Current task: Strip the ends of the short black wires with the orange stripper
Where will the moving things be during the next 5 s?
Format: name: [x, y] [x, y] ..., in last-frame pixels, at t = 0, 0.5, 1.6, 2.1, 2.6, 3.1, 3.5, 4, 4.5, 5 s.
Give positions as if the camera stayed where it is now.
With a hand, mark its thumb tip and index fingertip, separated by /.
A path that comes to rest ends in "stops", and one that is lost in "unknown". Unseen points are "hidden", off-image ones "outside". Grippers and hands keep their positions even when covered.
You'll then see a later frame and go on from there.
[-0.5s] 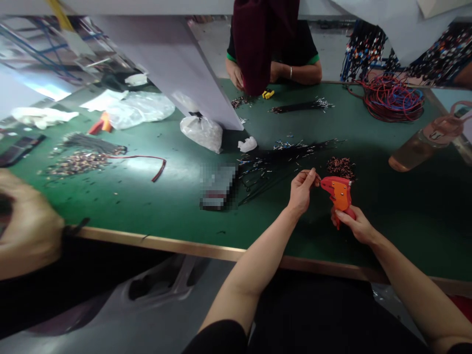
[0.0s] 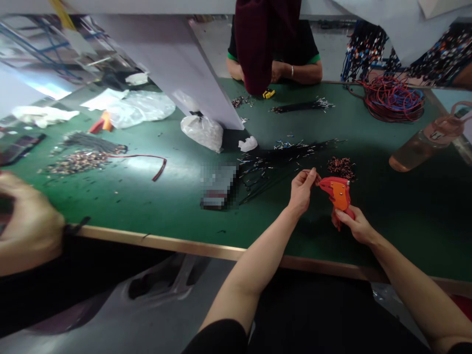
orange and red wire stripper: [339, 196] [347, 192] [353, 188] [352, 188] [355, 188] [355, 187] [369, 183] [353, 188] [342, 195] [344, 195]
short black wire: [317, 175] [315, 173] [317, 185] [320, 189] [320, 190] [320, 190] [325, 190] [307, 173] [310, 173] [311, 173]
left hand: [317, 168]/[315, 178] [316, 166]/[314, 175] [332, 181]/[330, 184] [337, 186]/[335, 188] [339, 189]/[338, 191] [339, 188]/[338, 191] [341, 187]/[337, 192] [320, 170]/[314, 172] stops
right hand: [335, 210]/[336, 221] [340, 205]/[335, 211] [341, 204]/[333, 196] [340, 203]/[333, 203] [343, 200]/[339, 209] [346, 197]/[345, 210] [358, 194]/[347, 188] [344, 202]/[336, 196] [338, 212]/[327, 204] [338, 211]/[330, 211]

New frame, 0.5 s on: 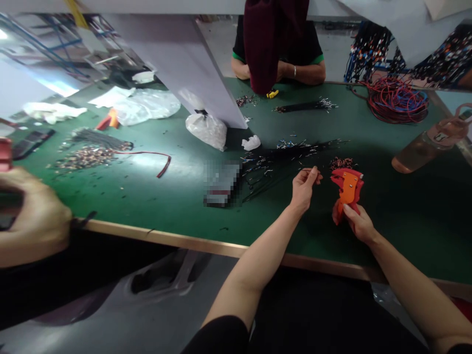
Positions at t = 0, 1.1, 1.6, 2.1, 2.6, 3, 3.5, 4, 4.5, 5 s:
orange and red wire stripper: [348, 192] [354, 189] [353, 188] [356, 188] [356, 187] [371, 184] [354, 189] [343, 195] stops
short black wire: [317, 173] [319, 184] [321, 188] [322, 190] [321, 190] [326, 190] [309, 173] [312, 173] stops
left hand: [318, 166]/[316, 175] [334, 181]/[331, 184] [339, 186]/[336, 188] [340, 189]/[340, 191] [340, 188]/[339, 191] [342, 188]/[338, 192] [322, 170]/[315, 172] stops
right hand: [342, 205]/[336, 211] [342, 204]/[335, 196] [341, 203]/[334, 203] [344, 200]/[340, 209] [347, 197]/[346, 210] [360, 194]/[348, 188] [345, 202]/[337, 196] [340, 211]/[329, 204] [340, 211]/[332, 210] [338, 210]/[341, 219]

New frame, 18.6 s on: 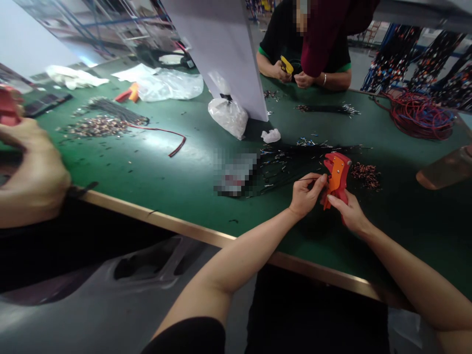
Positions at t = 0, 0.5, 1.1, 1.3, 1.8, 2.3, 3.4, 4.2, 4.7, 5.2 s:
orange and red wire stripper: [337, 178] [339, 180] [339, 180] [345, 180] [356, 179] [354, 178] [336, 187] stops
short black wire: [313, 179] [313, 181] [314, 179] [315, 178] [324, 185] [307, 168] stops
left hand: [328, 176]/[328, 184] [331, 179]/[330, 185] [331, 179]/[330, 185] [329, 176]/[327, 182] [339, 186]/[333, 194] [318, 165]/[314, 172] [309, 157]/[307, 168] stops
right hand: [326, 195]/[326, 196] [327, 192]/[328, 202] [329, 193]/[335, 208] [332, 193]/[332, 199] [342, 190]/[335, 188] [341, 190]/[334, 185] [329, 205]/[321, 199] [327, 207]/[322, 204] [327, 205]/[327, 210] [327, 205]/[324, 206]

